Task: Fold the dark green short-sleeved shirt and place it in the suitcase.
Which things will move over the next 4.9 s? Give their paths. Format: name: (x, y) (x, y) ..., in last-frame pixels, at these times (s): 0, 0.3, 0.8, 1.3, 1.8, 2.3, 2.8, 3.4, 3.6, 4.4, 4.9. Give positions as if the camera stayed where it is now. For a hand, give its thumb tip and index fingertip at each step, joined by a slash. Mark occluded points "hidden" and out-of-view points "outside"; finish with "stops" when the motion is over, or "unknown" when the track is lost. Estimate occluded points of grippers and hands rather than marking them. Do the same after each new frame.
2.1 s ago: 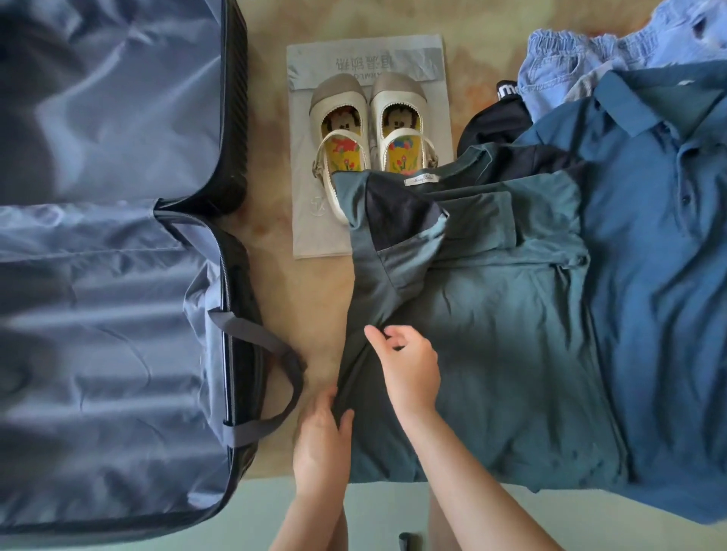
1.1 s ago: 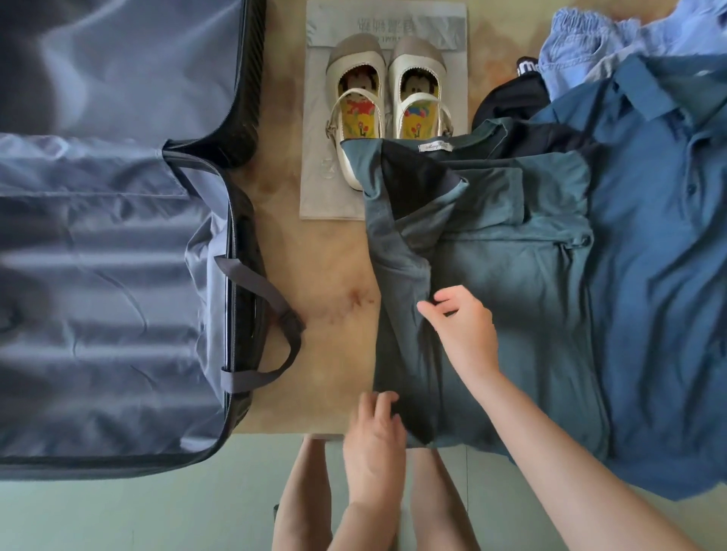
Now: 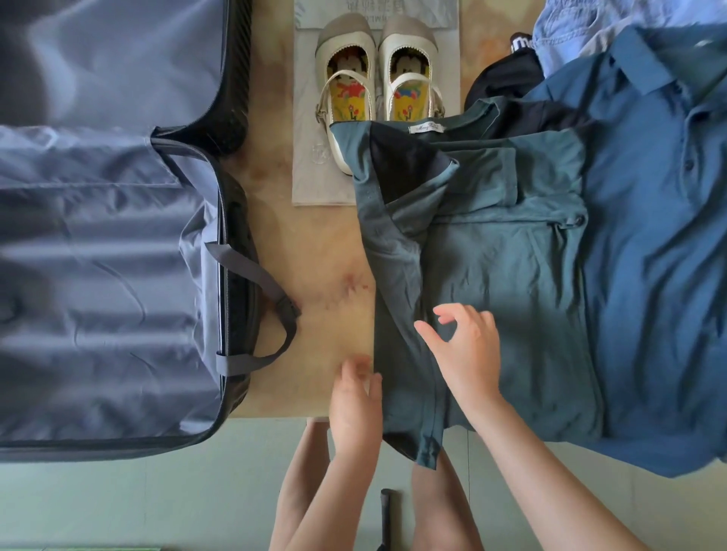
dark green shirt: (479, 278) (480, 274) (483, 285) (467, 289) (467, 286) (474, 282) (471, 279) (481, 280) (489, 279) (479, 287) (479, 288)
left hand: (373, 372)/(366, 359) (379, 388)/(370, 378) (373, 317)/(374, 308) (382, 283)/(375, 268) (362, 288)/(364, 287) (376, 274)/(372, 276) (368, 274)/(366, 274) (375, 229)/(369, 235) (380, 243)/(367, 246) (380, 406)/(380, 399) (382, 440)/(384, 431)
right hand: (419, 321)/(434, 312) (409, 303)/(428, 292) (431, 248)/(435, 263) (422, 187)/(456, 182) (449, 161)/(458, 164) (362, 130)/(374, 125) (375, 97)/(390, 90) (413, 239)/(427, 256) (417, 243)/(431, 251) (422, 420)/(437, 418) (424, 445)/(433, 446)

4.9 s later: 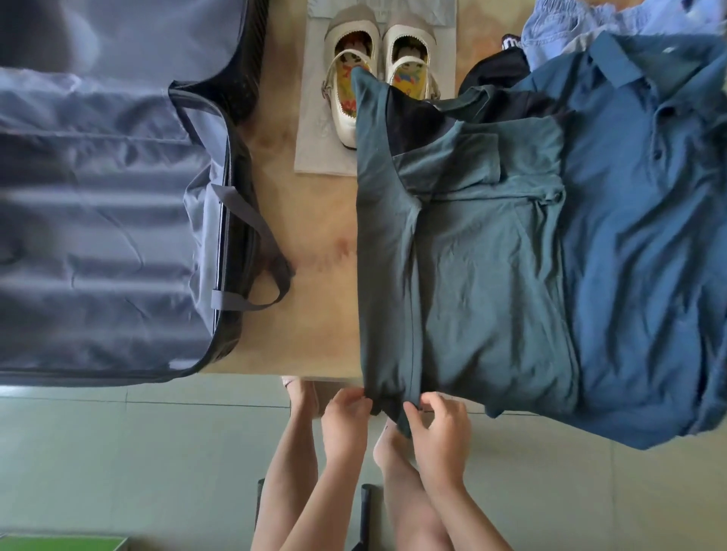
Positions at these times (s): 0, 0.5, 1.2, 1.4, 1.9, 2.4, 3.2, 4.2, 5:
dark green shirt: (466, 259) (465, 259) (465, 254) (461, 259) (464, 257) (465, 258) (486, 266) (473, 253) (431, 244)
left hand: (366, 402)/(368, 394) (366, 441)/(361, 422) (382, 389)/(371, 388) (372, 391)/(357, 395) (397, 278)/(412, 231) (416, 237)/(426, 196) (557, 164)/(537, 152) (495, 134)/(488, 133) (422, 149)/(410, 120)
right hand: (407, 409)/(416, 409) (432, 417)/(430, 406) (416, 371)/(437, 356) (415, 373)/(430, 345) (408, 350)/(414, 318) (412, 332)/(421, 294) (545, 266)/(561, 265) (481, 295)/(496, 288) (406, 314)/(418, 292)

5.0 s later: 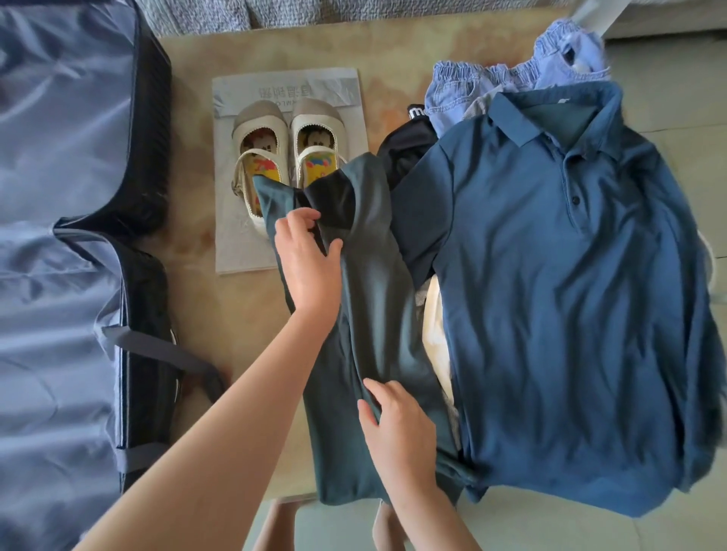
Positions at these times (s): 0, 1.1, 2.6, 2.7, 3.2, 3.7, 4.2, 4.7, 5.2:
dark green shirt: (363, 335) (358, 340) (357, 329) (357, 332) (360, 358) (363, 350) (365, 356) (344, 318) (351, 306)
left hand: (336, 240)/(317, 216) (341, 399)/(346, 397) (349, 514)/(316, 493) (345, 518)/(315, 500) (339, 538)/(308, 504) (358, 546)/(320, 500) (353, 543)/(313, 500) (281, 374)/(241, 357) (315, 432)/(311, 430)
right hand: (353, 412)/(362, 386) (390, 506)/(384, 516) (430, 483)/(445, 486) (429, 486)/(445, 491) (432, 500)/(439, 483) (448, 513)/(449, 471) (450, 508)/(457, 461) (427, 351)/(430, 332) (421, 403)/(439, 383)

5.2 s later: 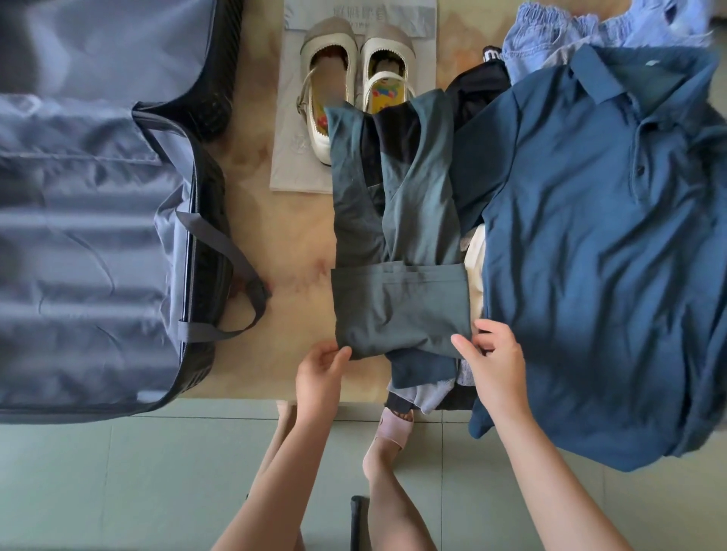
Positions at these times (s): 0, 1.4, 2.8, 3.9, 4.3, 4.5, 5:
dark green shirt: (398, 239) (392, 233) (388, 235) (384, 284) (376, 231) stops
left hand: (347, 347)/(343, 345) (339, 324)/(339, 314) (336, 294)/(307, 265) (327, 339)/(336, 324) (306, 205)/(303, 211) (338, 229)/(312, 212) (319, 229)/(297, 208)
right hand: (450, 337)/(470, 323) (460, 318)/(455, 309) (456, 257)/(463, 252) (460, 322)/(448, 308) (430, 184)/(438, 196) (437, 180)/(443, 199) (432, 229)/(447, 203)

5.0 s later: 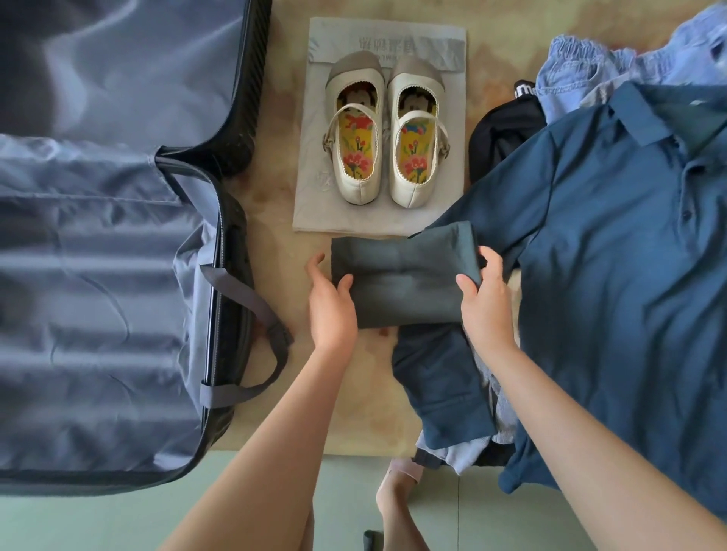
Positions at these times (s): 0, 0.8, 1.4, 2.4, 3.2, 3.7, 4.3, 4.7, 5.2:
dark green shirt: (404, 278) (400, 275) (401, 303) (110, 256) (7, 239) (15, 244) (10, 238) stops
left hand: (346, 275)/(322, 252) (366, 282)/(350, 245) (357, 307)/(348, 263) outside outside outside outside outside outside
right hand: (464, 275)/(479, 248) (438, 269)/(449, 228) (448, 315)/(439, 275) (126, 276)/(123, 191) (3, 249)/(15, 195) (6, 250)/(31, 200) outside/(9, 223) outside (0, 294)/outside

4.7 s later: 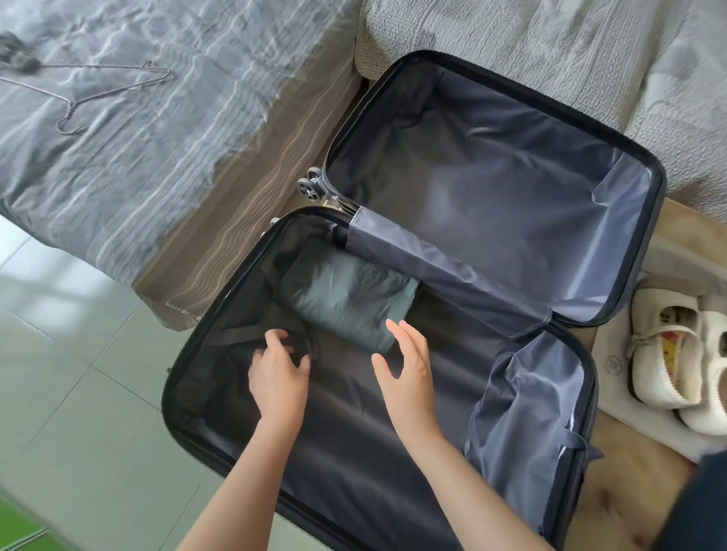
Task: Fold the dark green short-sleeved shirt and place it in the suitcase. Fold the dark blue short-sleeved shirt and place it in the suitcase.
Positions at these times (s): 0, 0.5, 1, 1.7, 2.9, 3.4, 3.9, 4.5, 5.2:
dark blue polo shirt: (702, 511) (702, 511) (702, 511) (702, 511) (702, 511) outside outside outside outside
gray suitcase strap: (292, 340) (279, 336) (192, 293) (240, 262) hidden hidden hidden hidden hidden
left hand: (308, 356)/(285, 338) (286, 333)/(265, 323) (192, 295)/(182, 286) (303, 337)/(307, 320) outside outside/(690, 537) outside/(658, 537) outside/(725, 545) (659, 526)/(660, 521)
right hand: (376, 354)/(385, 320) (385, 365)/(386, 336) (340, 352)/(335, 321) (365, 359)/(357, 330) outside outside outside outside outside

